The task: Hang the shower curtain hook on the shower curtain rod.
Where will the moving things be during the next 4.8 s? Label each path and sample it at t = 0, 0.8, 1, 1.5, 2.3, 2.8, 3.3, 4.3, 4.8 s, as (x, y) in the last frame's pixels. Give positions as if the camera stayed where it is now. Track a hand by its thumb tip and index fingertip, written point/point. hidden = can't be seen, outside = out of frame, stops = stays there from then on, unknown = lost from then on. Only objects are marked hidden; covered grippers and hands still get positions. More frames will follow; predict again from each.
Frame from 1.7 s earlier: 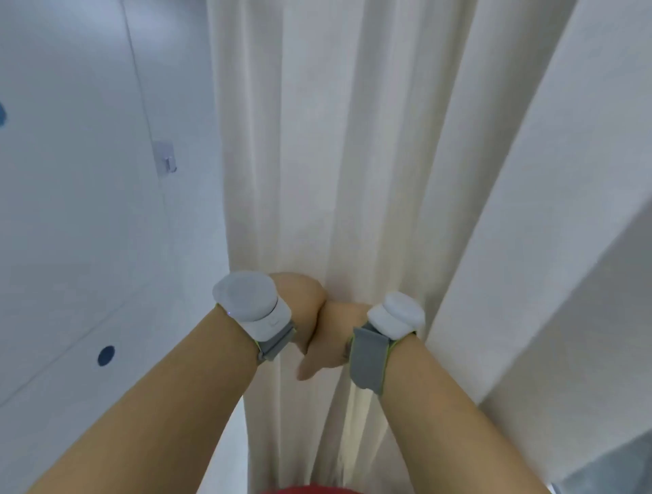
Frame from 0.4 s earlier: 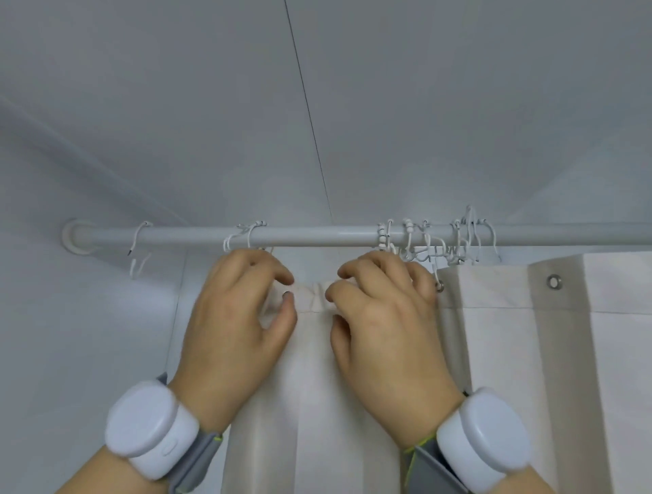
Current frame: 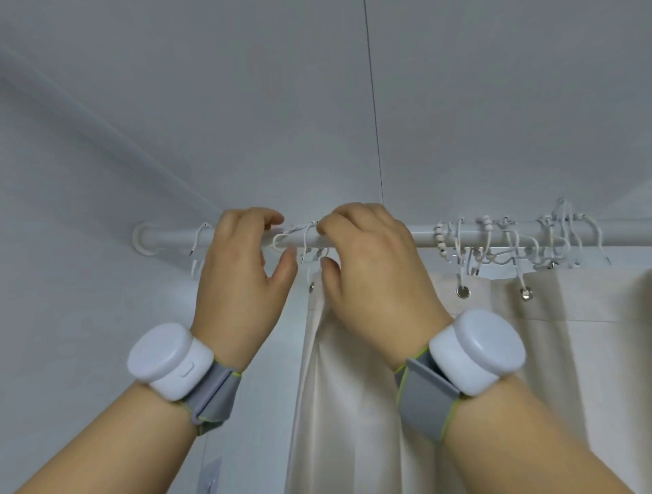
white shower curtain: (407, 407) (407, 407) (407, 407) (373, 387) (382, 390) (395, 395) (358, 396) (210, 425) (214, 426)
white curtain hook: (285, 237) (287, 242) (288, 257) (240, 241) stops
white curtain hook: (307, 242) (299, 240) (301, 252) (292, 244) stops
white curtain hook: (320, 250) (311, 249) (313, 245) (313, 243) (313, 250) (327, 252) (324, 254) (278, 247) (278, 247)
left hand: (288, 248)/(284, 223) (299, 245)/(302, 263) (288, 223)/(304, 253) (332, 284)/(310, 284) (343, 297)/(325, 263) (347, 290)/(350, 273) (315, 293)/(272, 297) (184, 289)/(144, 287) (162, 309)/(121, 297)
right hand: (335, 261)/(326, 243) (308, 214)/(313, 218) (299, 213)/(305, 214) (303, 220)/(303, 218) (298, 227)/(303, 224) (323, 223)/(319, 220) (323, 225)/(323, 218) (172, 278)/(184, 265) unknown

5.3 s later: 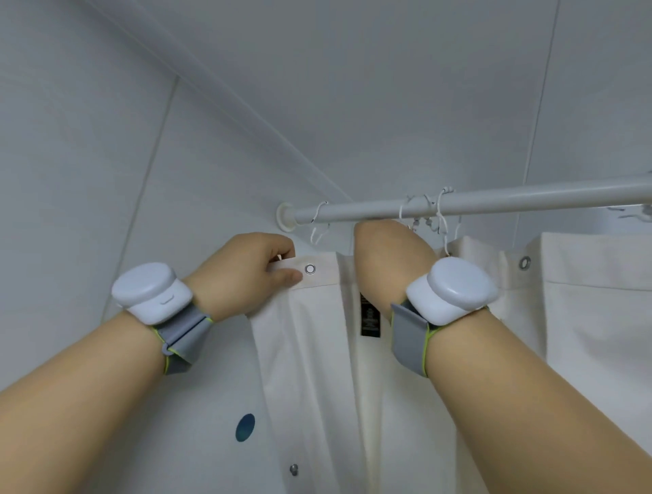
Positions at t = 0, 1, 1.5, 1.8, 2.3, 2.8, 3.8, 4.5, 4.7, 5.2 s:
white shower curtain: (392, 387) (390, 357) (379, 355) (380, 353) (377, 354) (383, 356) stops
left hand: (301, 271)/(284, 273) (330, 233)/(329, 236) (329, 230)/(330, 232) (330, 231)/(330, 232) (311, 229)/(321, 230) (316, 233)/(324, 234) (325, 236)/(321, 242) (333, 234)/(324, 239) (335, 237)/(331, 246) (332, 234)/(330, 244)

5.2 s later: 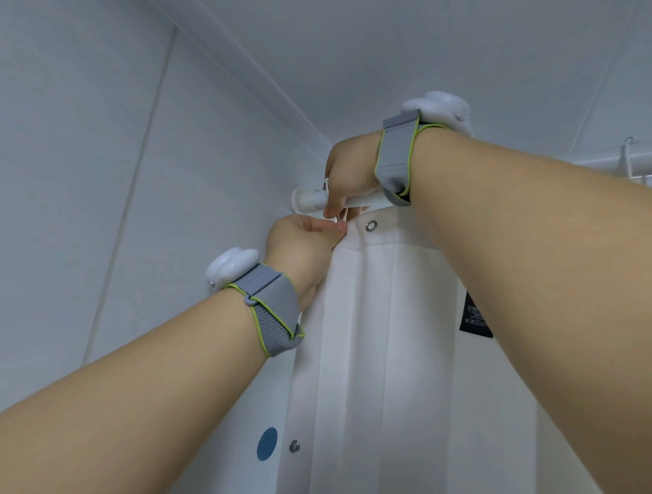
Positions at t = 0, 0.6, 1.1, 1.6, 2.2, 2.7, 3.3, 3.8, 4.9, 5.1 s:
white shower curtain: (413, 356) (417, 359) (464, 368) (476, 369) (453, 370) (469, 366) (448, 361) (443, 365) (433, 359) (431, 360)
white curtain hook: (335, 210) (329, 216) (316, 193) stops
white curtain hook: hidden hidden (442, 189) (440, 202) (390, 209) (373, 212) (359, 205) (360, 205) (353, 197) (354, 197)
left hand: (345, 222)/(344, 233) (341, 236)/(322, 211) (397, 243)/(379, 215) (383, 240)/(357, 247) (379, 233)/(375, 242) (373, 232)/(368, 242) (362, 233)/(357, 240) (359, 226)/(357, 224) (336, 213)/(344, 216) (338, 208)/(345, 214)
right hand: (320, 215)/(331, 202) (310, 193)/(342, 200) (398, 168)/(422, 169) (387, 200)/(438, 208) (344, 194)/(388, 192) (357, 197)/(382, 200) (342, 194)/(366, 191) (343, 207)/(362, 197) (339, 207)/(348, 183) (338, 210)/(347, 183)

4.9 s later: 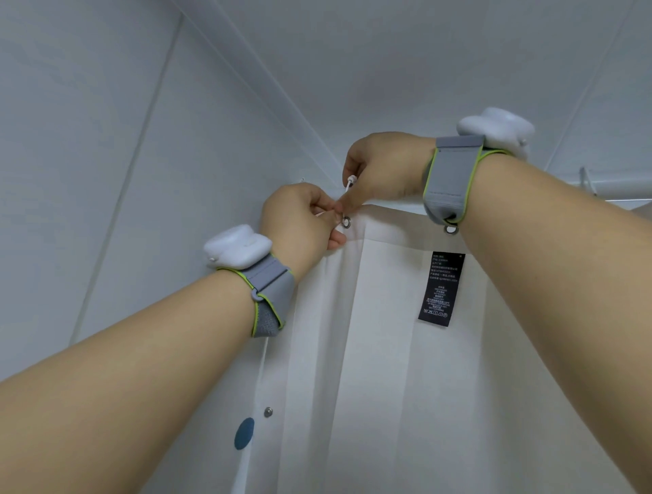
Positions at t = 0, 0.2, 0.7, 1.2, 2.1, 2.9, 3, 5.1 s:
white shower curtain: (413, 356) (411, 357) (411, 352) (411, 356) (405, 353) (407, 360) (408, 362) (417, 376)
white curtain hook: (347, 199) (349, 200) (346, 194) (340, 197) (339, 194) (344, 194) (343, 194) (331, 190)
left hand: (330, 213)/(338, 217) (333, 209)/(340, 215) (330, 211)/(336, 216) (322, 204)/(332, 208) (342, 221)/(344, 221) (350, 219)/(344, 225) (349, 215)/(346, 226) (328, 218)/(345, 220)
right hand: (334, 208)/(343, 185) (333, 210)/(343, 186) (327, 198)/(344, 186) (325, 202)/(337, 181) (323, 182)/(345, 187) (328, 206)/(341, 195) (327, 206)/(341, 194) (354, 231)/(370, 224)

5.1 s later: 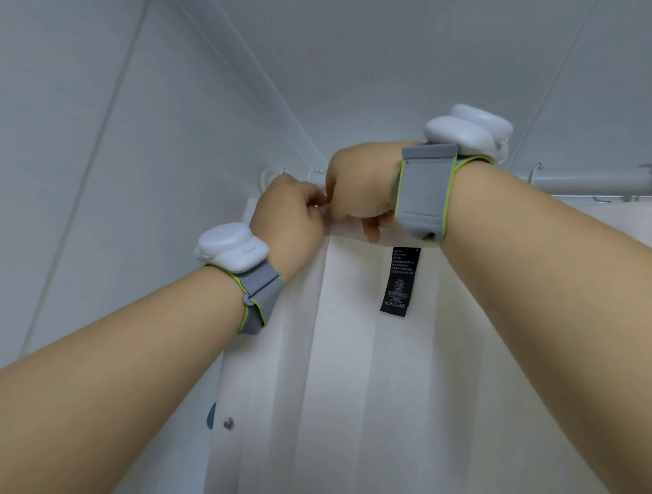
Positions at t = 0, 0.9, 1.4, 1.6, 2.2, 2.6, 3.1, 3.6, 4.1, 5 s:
white shower curtain: (387, 356) (404, 351) (420, 353) (424, 353) (418, 355) (401, 354) (407, 358) (428, 350) (410, 345) (406, 342)
white curtain hook: hidden hidden (433, 193) (433, 193) (414, 210) (396, 205) (386, 205) (380, 192) (357, 198) (357, 196)
left hand: (306, 204)/(323, 207) (329, 205)/(308, 218) (377, 218)/(360, 225) (377, 222)/(349, 230) (377, 225)/(363, 233) (381, 231)/(379, 234) (372, 224)/(365, 225) (364, 223)/(357, 226) (350, 211)/(348, 218) (346, 212)/(345, 221)
right hand: (331, 218)/(346, 211) (371, 217)/(373, 207) (391, 126)/(399, 133) (395, 148)/(418, 156) (368, 182)/(412, 190) (345, 173)/(397, 186) (344, 172)/(380, 183) (379, 200)/(372, 186) (348, 195)/(357, 184) (350, 201)/(349, 175)

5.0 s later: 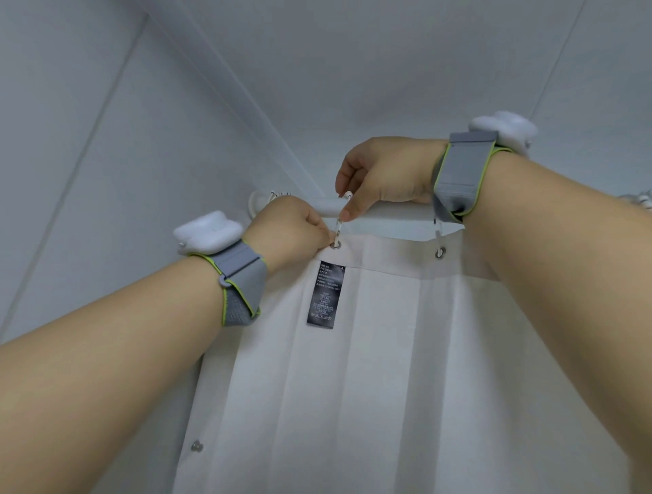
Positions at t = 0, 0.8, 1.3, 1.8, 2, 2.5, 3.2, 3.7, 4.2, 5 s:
white shower curtain: (392, 367) (395, 373) (391, 372) (389, 371) (391, 373) (399, 380) (439, 393) (410, 392) (405, 398) (413, 400)
white curtain hook: (341, 217) (343, 219) (343, 219) (346, 215) (346, 215) (357, 214) (340, 210) stops
white curtain hook: (438, 231) (438, 231) (438, 231) (438, 231) (438, 231) (438, 231) (439, 220) (398, 225) (393, 230) (399, 228)
left hand: (333, 232)/(332, 241) (346, 242)/(335, 244) (341, 244)/(341, 250) (348, 237)/(352, 243) (346, 235)/(352, 240) (352, 238)/(353, 237) (410, 226)/(395, 235) (379, 241)/(377, 241) (376, 233)/(376, 247) (380, 233)/(379, 250)
right hand: (336, 222)/(336, 195) (325, 217)/(337, 208) (322, 220)/(345, 222) (333, 217)/(348, 217) (333, 219)/(347, 216) (340, 216)/(352, 196) (388, 218)/(425, 222) (359, 223)/(381, 213) (360, 210)/(385, 218) (366, 218)/(397, 218)

